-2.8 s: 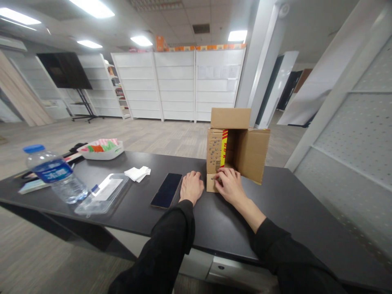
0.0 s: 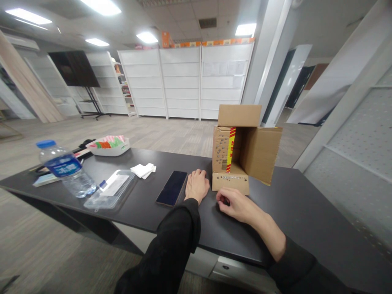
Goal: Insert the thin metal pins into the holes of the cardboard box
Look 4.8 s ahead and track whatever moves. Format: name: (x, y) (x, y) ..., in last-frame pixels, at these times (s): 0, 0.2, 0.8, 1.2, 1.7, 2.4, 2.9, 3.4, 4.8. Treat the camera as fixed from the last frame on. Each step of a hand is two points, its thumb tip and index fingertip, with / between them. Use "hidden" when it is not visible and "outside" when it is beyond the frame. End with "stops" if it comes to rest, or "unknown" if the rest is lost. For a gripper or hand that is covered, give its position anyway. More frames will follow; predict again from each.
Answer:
right hand: (222, 204)/(220, 204) (222, 205)/(219, 206) (224, 209)/(221, 210) (225, 208)/(222, 209) (226, 208)/(223, 209) (230, 185)/(225, 180) (228, 182)/(225, 177) stops

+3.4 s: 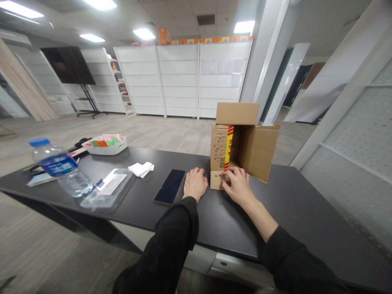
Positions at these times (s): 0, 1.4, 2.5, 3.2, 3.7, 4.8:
thin metal pin: (222, 176) (222, 176) (221, 176) (222, 175) (220, 188) (221, 198)
right hand: (225, 180)/(222, 177) (226, 179)/(222, 178) (223, 179)/(223, 179) (224, 174)/(224, 176) (221, 187)/(222, 188) (226, 204)/(222, 204)

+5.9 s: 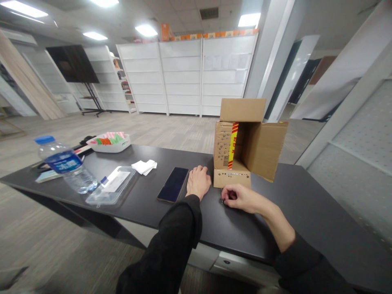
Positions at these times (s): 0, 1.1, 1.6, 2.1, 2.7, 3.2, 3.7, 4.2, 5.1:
thin metal pin: hidden hidden (227, 174) (227, 174) (227, 174) (227, 173) (229, 172) (230, 178) (224, 193)
right hand: (228, 204)/(224, 202) (234, 176)/(231, 168) (231, 177)/(228, 173) (230, 177)/(227, 175) (230, 177)/(227, 175) (230, 175)/(229, 175) (233, 174)/(232, 175) (231, 181)/(230, 181) (229, 190)/(224, 191)

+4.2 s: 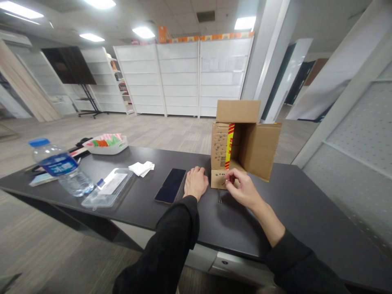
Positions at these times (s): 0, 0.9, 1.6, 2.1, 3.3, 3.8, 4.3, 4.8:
thin metal pin: (227, 179) (221, 193) stops
right hand: (228, 181)/(226, 181) (226, 190)/(221, 191) (227, 203)/(224, 203) (228, 207)/(224, 205) (227, 199)/(226, 199) (230, 178)/(229, 179) (230, 177)/(226, 174) (229, 177)/(226, 175)

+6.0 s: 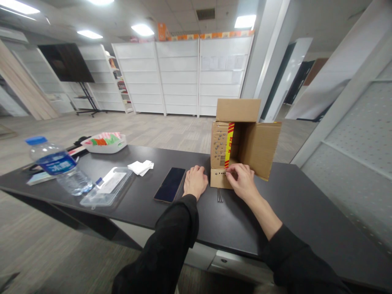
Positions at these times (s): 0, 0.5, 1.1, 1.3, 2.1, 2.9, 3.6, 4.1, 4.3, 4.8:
thin metal pin: (226, 172) (227, 172) (221, 183) (221, 188) (223, 194) stops
right hand: (228, 173)/(228, 173) (230, 172)/(229, 172) (221, 182)/(222, 182) (221, 187)/(223, 188) (226, 200)/(225, 199) (230, 205)/(226, 203) (230, 205)/(226, 203) (230, 179)/(229, 179) (235, 175)/(232, 173) (230, 176)/(227, 173)

